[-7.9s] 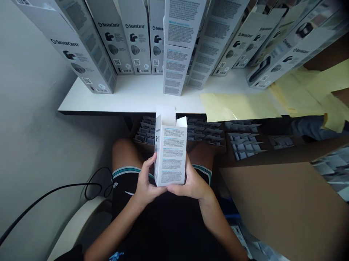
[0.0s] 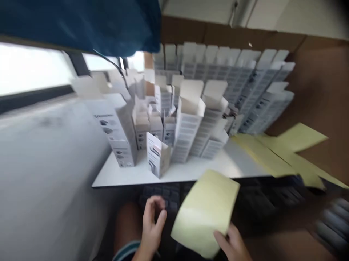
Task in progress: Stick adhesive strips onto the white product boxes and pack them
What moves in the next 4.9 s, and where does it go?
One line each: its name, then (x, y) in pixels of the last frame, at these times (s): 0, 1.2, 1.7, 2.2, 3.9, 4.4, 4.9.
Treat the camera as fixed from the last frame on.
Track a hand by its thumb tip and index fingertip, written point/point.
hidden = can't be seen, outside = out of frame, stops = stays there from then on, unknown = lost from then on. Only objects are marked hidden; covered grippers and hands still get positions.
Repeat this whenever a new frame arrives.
yellow adhesive backing sheet: (206, 212) outside outside outside (293, 194) (240, 170) (237, 171)
left hand: (162, 208)/(161, 203) outside/(182, 254) outside outside (176, 233)/(175, 240) unknown
right hand: (213, 224)/(210, 220) outside outside outside (312, 213)/(311, 212) (243, 172)/(244, 176) (191, 237)/(189, 232)

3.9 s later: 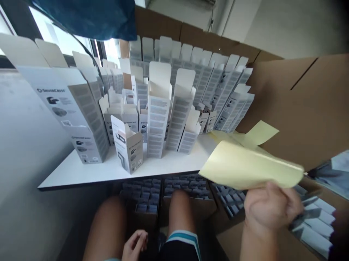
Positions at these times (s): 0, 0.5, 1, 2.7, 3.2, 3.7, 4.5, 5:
white product box with open flaps: (129, 149) (129, 149) (129, 149) hidden hidden (103, 231) (65, 234) (63, 233)
yellow adhesive backing sheet: (248, 167) (212, 159) (209, 161) stops
right hand: (264, 184)/(263, 183) (215, 160)/(217, 165) (162, 235)/(162, 230) unknown

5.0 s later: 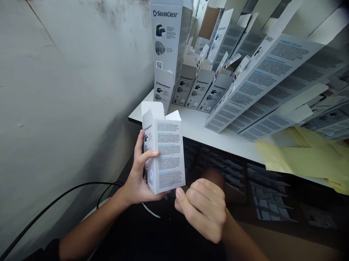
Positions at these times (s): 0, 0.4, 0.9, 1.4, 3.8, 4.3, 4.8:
left hand: (172, 189)/(160, 154) (173, 190)/(160, 154) (175, 196)/(161, 155) (174, 197)/(162, 156) unknown
right hand: (177, 191)/(177, 200) (175, 191)/(175, 198) (178, 194)/(174, 193) (183, 189)/(178, 190) unknown

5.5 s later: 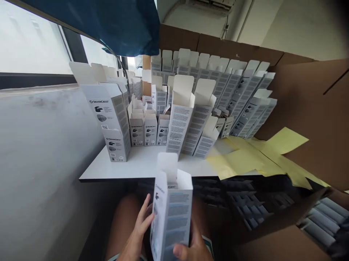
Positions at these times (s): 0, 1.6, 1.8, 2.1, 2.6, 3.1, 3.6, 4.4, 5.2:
white product box with open flaps: (172, 214) (193, 148) stops
yellow adhesive backing sheet: (232, 165) (232, 165) (232, 165) (232, 165) (232, 165) (229, 163) (228, 185) (218, 222) (187, 235)
right hand: (182, 251)/(174, 208) (189, 165)/(194, 152) (189, 164)/(196, 151) (188, 164)/(198, 150) (214, 174)/(211, 168) (226, 181)/(219, 171) (230, 206)/(224, 204) outside/(243, 246) (204, 260)/outside

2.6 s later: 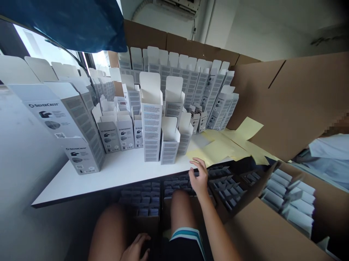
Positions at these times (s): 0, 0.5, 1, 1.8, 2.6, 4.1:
yellow adhesive backing sheet: (207, 154) (206, 155) (206, 174) (199, 212) (171, 234) outside
left hand: (144, 251)/(151, 240) (146, 253)/(152, 240) (149, 244)/(152, 238) (188, 215)/(185, 205) (159, 235)/(155, 223) outside/(166, 252)
right hand: (192, 167)/(189, 162) (205, 171)/(197, 164) (208, 194)/(203, 193) (223, 259)/(221, 227) (186, 253)/outside (168, 260)/outside

